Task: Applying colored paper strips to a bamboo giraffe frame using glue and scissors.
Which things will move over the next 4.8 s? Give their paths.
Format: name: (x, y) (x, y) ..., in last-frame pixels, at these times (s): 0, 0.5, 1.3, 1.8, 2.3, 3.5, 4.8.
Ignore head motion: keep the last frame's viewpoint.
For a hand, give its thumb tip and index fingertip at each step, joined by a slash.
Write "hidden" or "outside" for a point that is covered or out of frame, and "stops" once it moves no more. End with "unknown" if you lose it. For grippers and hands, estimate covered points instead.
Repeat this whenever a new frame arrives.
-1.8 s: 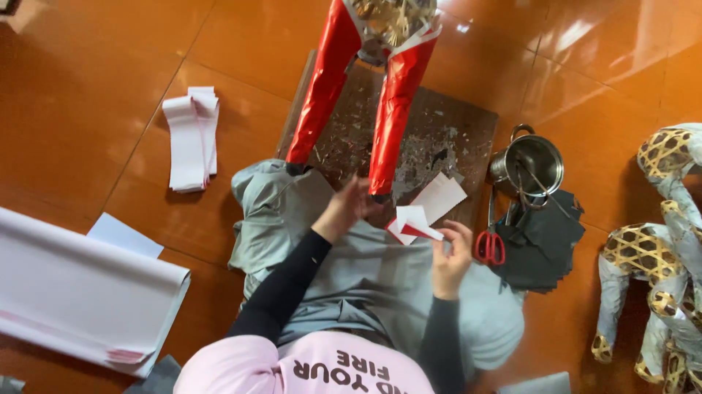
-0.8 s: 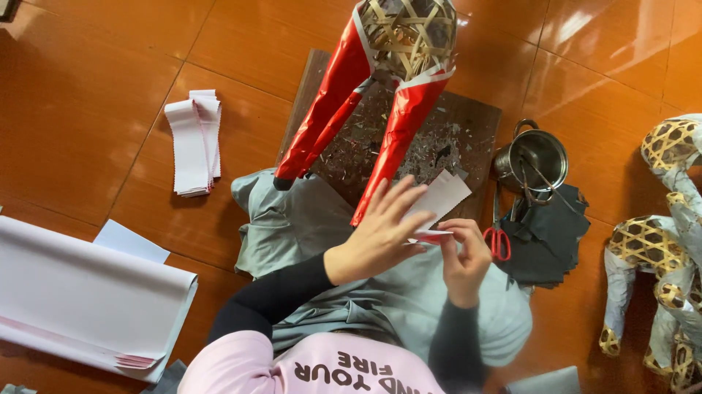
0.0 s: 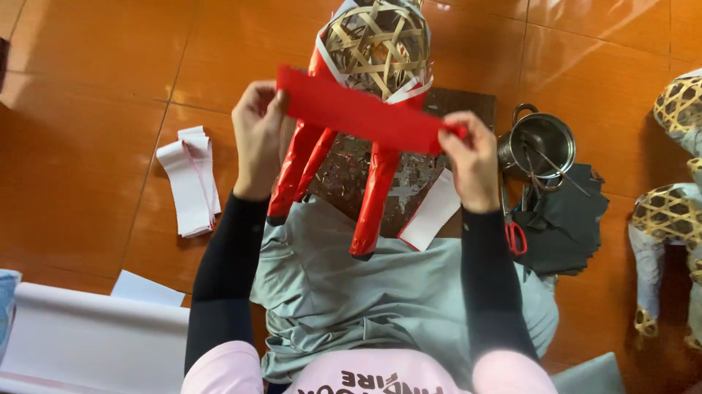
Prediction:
red paper strip with white back: (365, 113) (364, 87) (366, 89) (359, 90) (358, 96) (363, 92) (363, 92)
red paper strip with white back: hidden hidden hidden hidden hidden (424, 207) (407, 214)
thin wooden glue brush: (532, 167) (532, 167) (532, 167) (532, 167) (532, 167) (532, 167) (435, 213)
left hand: (284, 93)/(289, 95) (288, 70)/(296, 74) (299, 68)/(306, 76) (296, 64)/(321, 68) (296, 73)/(321, 77) (406, 225)/(410, 227) (394, 239)/(400, 233)
right hand: (443, 136)/(442, 131) (428, 103)/(424, 104) (423, 103)/(410, 112) (420, 109)/(386, 106) (413, 125)/(385, 115) (408, 230)/(408, 223) (451, 245)/(448, 233)

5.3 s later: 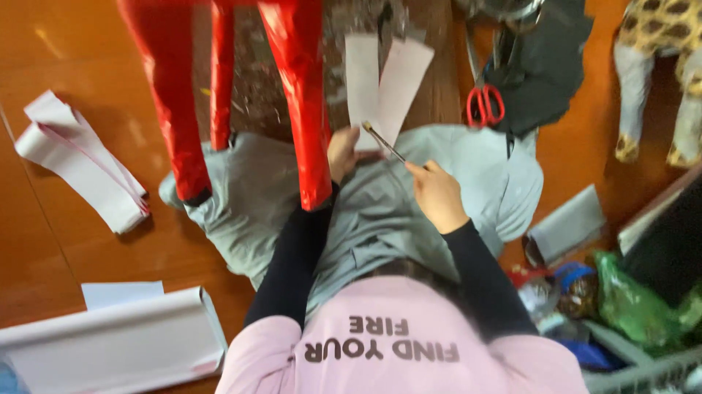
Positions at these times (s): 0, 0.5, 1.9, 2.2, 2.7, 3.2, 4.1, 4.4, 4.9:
red paper strip with white back: (363, 90) (357, 92) (361, 107) (363, 106) (364, 102) (381, 110) outside outside outside
thin wooden glue brush: (386, 144) (405, 160) (384, 90) (376, 86) outside outside stops
left hand: (357, 128)/(369, 124) (354, 127)/(368, 124) (355, 138)/(367, 133) (358, 138)/(368, 134) (357, 134)/(370, 129) (360, 132)/(366, 122) outside outside outside
right hand: (416, 174)/(407, 162) (423, 199)/(418, 183) (395, 129)/(387, 107) (390, 127)/(377, 105) (498, 38)/(511, 12) (399, 133)/(395, 128) outside outside outside

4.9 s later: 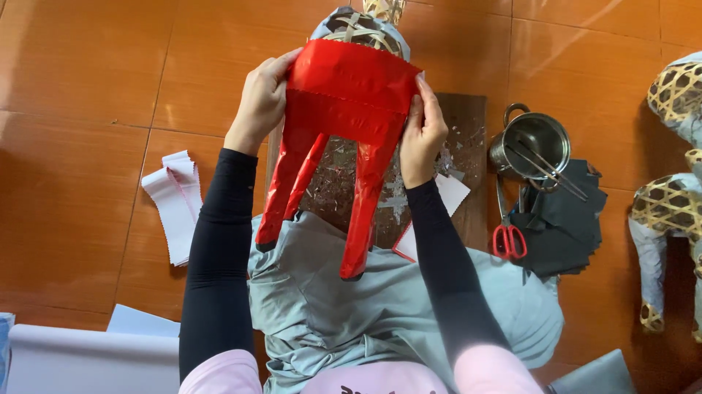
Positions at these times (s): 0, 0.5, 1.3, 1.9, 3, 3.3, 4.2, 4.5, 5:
bamboo animal frame with red legs: (349, 93) (349, 93) (349, 93) (349, 109) (315, 175) (303, 194) (299, 200) (291, 197) (296, 176)
red paper strip with white back: (355, 71) (351, 75) (347, 72) (353, 87) hidden hidden hidden hidden hidden
left hand: (286, 74)/(301, 49) (293, 78)/(305, 55) (285, 85)/(304, 80) (278, 133)/(294, 112) (288, 210)/(281, 195) (281, 229)/(279, 212) (301, 213)/(294, 200) (298, 214)/(294, 206) (376, 258)/(379, 251)
right hand: (416, 97)/(423, 77) (411, 106)/(415, 82) (409, 120)/(383, 108) (412, 157)/(398, 140) (361, 217)/(360, 200) (359, 225)/(355, 208) (354, 225)/(361, 204) (373, 238)/(382, 214) (411, 254)/(413, 247)

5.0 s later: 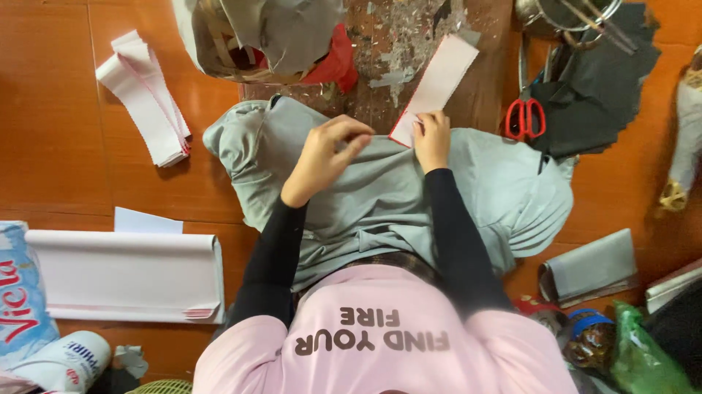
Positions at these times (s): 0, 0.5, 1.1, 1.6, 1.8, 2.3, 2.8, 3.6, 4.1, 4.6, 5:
red paper strip with white back: (435, 90) (430, 86) (428, 84) (435, 73) (438, 64) (407, 69) (399, 63) (394, 80) stops
thin wooden glue brush: (592, 22) (592, 22) (592, 22) (592, 22) (592, 22) (592, 22) (592, 22) outside (587, 4) (419, 66) (408, 127)
left hand: (364, 140)/(368, 131) (278, 364)/(316, 364) (296, 313)/(359, 305) (369, 145)/(404, 147) (396, 103)/(408, 102) (391, 112)/(399, 111) (385, 104)/(395, 105) (380, 107)/(388, 103) (385, 111)/(393, 103) (383, 113)/(387, 110) (382, 112)/(390, 110)
right hand: (414, 124)/(417, 115) (416, 113)/(419, 109) (412, 112)/(415, 108) (439, 104)/(441, 97) (421, 110)/(427, 97) (380, 25)/(372, 5) (393, 91)/(397, 68) (627, 13)/(631, 10) (564, 61)/(560, 60) (443, 99)/(436, 83) (434, 166)/(429, 154)

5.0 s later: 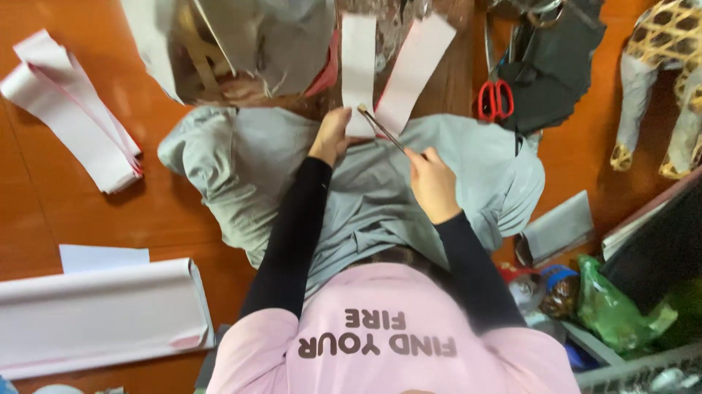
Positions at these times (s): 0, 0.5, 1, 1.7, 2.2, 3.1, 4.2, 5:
red paper strip with white back: (358, 74) (357, 73) (355, 75) (356, 72) (354, 73) (356, 73) (344, 78) (334, 116)
thin wooden glue brush: (384, 130) (388, 165) (416, 101) (378, 50) (377, 56) (384, 63) outside outside
left hand: (350, 109)/(358, 106) (348, 107)/(360, 104) (349, 107)/(360, 104) (352, 109)/(360, 107) (350, 109)/(363, 106) (353, 112)/(364, 108) (343, 100)/(342, 108) (344, 130)/(339, 122)
right hand: (412, 162)/(405, 150) (410, 193)/(407, 181) (429, 142)/(427, 129) (391, 93)/(388, 75) (399, 102)/(390, 80) (407, 99)/(405, 77) (356, 149)/(350, 134) (356, 133)/(356, 128)

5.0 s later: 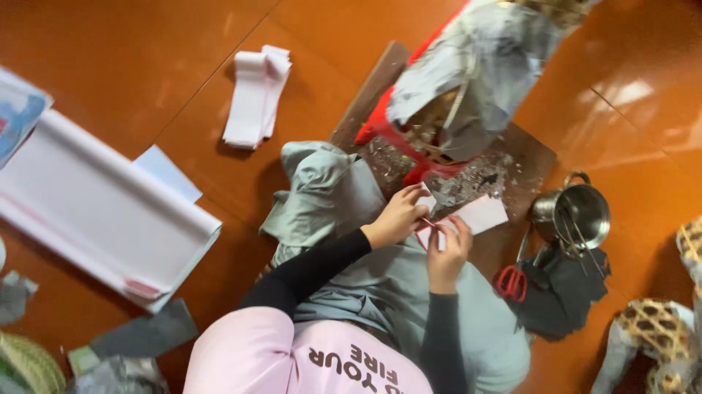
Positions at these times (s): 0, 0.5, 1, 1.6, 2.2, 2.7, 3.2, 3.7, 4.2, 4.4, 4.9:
red paper strip with white back: (428, 210) (431, 222) (416, 171) (424, 162) (425, 164) (403, 164) (411, 155) (419, 164) stops
red paper strip with white back: hidden hidden hidden hidden hidden hidden hidden hidden (465, 225) (462, 207) (434, 203)
left hand: (423, 225)/(425, 217) (416, 219)/(421, 210) (352, 140)/(355, 139) (376, 90)/(382, 95) (399, 80)/(398, 90) (379, 95)/(386, 85) (381, 118)/(392, 81) (347, 110)/(355, 97) (428, 214)/(433, 218) (426, 220)/(431, 227) (414, 220)/(418, 225)
right hand: (434, 230)/(437, 227) (429, 229)/(437, 219) (473, 200)/(477, 194) (497, 168)/(492, 163) (491, 161)/(483, 156) (480, 156)/(486, 133) (485, 160)/(478, 138) (480, 177)/(467, 177) (445, 236)/(447, 234) (429, 233)/(438, 223) (550, 243)/(557, 245)

